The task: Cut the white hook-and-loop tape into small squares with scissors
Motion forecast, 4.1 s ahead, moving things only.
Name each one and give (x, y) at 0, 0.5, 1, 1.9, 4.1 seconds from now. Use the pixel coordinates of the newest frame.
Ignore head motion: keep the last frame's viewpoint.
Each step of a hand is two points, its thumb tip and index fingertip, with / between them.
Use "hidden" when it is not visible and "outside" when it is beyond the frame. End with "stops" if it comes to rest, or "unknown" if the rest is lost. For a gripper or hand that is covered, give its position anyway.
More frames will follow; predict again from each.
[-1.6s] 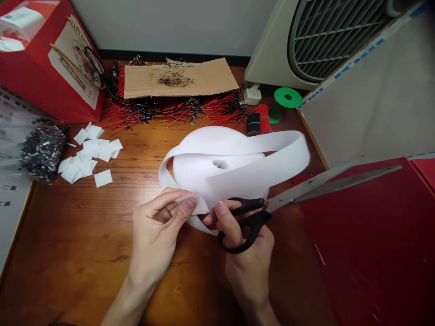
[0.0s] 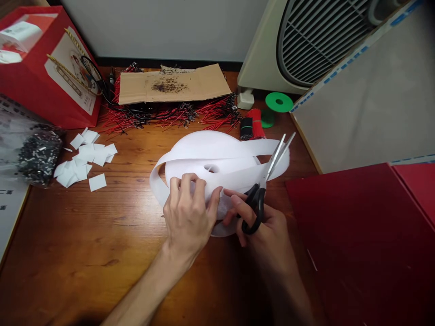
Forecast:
black-handled scissors: (262, 187) (259, 187) (266, 195) (251, 227) (193, 263)
long white hook-and-loop tape strip: (243, 178) (241, 181) (245, 184) (218, 193) (216, 202)
small white tape square: hidden (210, 200) (210, 201) hidden (159, 201)
left hand: (217, 185)/(207, 187) (204, 196)/(212, 190) (208, 195)/(213, 196) (182, 200)/(178, 183) (161, 191)/(165, 201)
right hand: (227, 198)/(221, 197) (230, 194)/(217, 195) (229, 203)/(223, 203) (193, 214)/(191, 231) (175, 292)/(187, 308)

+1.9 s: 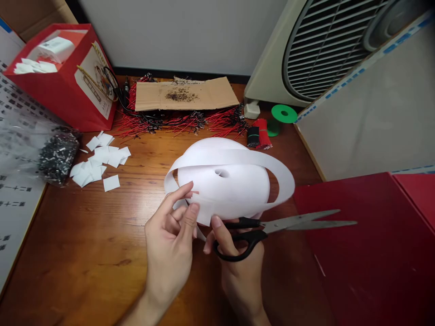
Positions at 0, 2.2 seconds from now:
black-handled scissors: (266, 227) (206, 263)
left hand: (202, 200)/(195, 184) (181, 191)/(183, 201)
right hand: (210, 214)/(207, 231) (192, 290)/(201, 308)

